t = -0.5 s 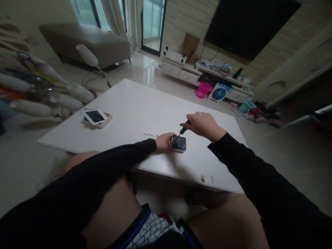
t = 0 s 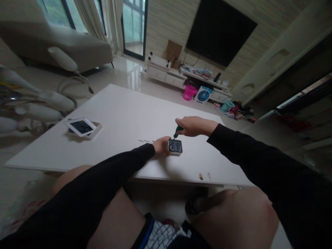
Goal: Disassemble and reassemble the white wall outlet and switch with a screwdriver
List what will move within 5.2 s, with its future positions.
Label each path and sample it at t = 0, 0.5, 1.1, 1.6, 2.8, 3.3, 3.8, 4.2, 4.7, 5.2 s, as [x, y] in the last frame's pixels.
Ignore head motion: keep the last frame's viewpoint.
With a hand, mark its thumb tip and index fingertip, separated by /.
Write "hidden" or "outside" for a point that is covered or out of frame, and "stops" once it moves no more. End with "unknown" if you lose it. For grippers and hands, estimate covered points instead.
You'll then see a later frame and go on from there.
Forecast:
right hand: [179, 133]/[179, 128] [181, 131]/[180, 127] [184, 133]/[181, 128] [178, 134]/[177, 127] [177, 128]/[185, 128] [180, 136]/[181, 132] [178, 129]/[183, 129] [170, 127]/[177, 127] [175, 138]/[175, 136] [181, 137]/[176, 133]

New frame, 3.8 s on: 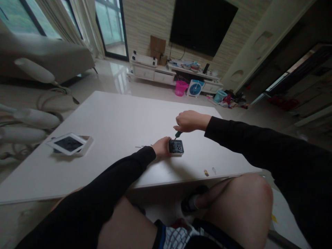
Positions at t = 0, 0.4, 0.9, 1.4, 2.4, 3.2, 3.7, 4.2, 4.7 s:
right hand: [175, 128]/[180, 127] [167, 128]/[173, 126] [173, 138]/[173, 136] [179, 136]/[173, 132] [177, 133]/[169, 128] [178, 134]/[171, 130] [174, 134]/[174, 132] [176, 138]/[173, 133] [176, 137]/[174, 134]

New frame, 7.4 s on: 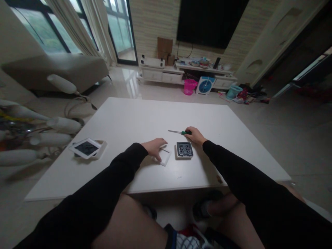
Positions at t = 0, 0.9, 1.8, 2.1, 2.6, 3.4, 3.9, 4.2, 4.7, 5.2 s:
square wall switch base with dark mechanism: [184, 150] [184, 150] [181, 152] [184, 147] [185, 144] [183, 140] stops
left hand: [161, 160]/[168, 144] [153, 150]/[155, 142] [187, 160]/[185, 140] [193, 155]/[190, 137] [190, 148]/[189, 132] [188, 144]/[184, 127] [186, 143]/[185, 131] [186, 144]/[186, 131] [185, 144]/[186, 131] [188, 144]/[187, 133]
right hand: [185, 135]/[185, 134] [187, 132]/[187, 131] [194, 133]/[194, 132] [193, 134]/[194, 130] [192, 134]/[195, 128] [188, 139]/[191, 132] [187, 142]/[188, 133] [186, 142]/[186, 132] [186, 141]/[187, 132] [186, 139]/[187, 133]

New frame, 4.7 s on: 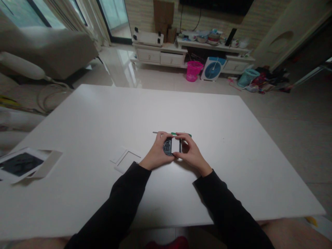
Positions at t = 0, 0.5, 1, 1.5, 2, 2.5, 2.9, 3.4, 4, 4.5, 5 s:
left hand: [173, 155]/[175, 138] [177, 155]/[176, 140] stops
right hand: [174, 153]/[175, 139] [174, 149]/[176, 141] [175, 147]/[177, 141] [176, 146]/[177, 140] [178, 142]/[179, 139] [175, 146]/[179, 138] [175, 146]/[180, 139] [175, 146]/[180, 139] [174, 149]/[179, 139] [173, 152]/[178, 138] [173, 152]/[178, 138]

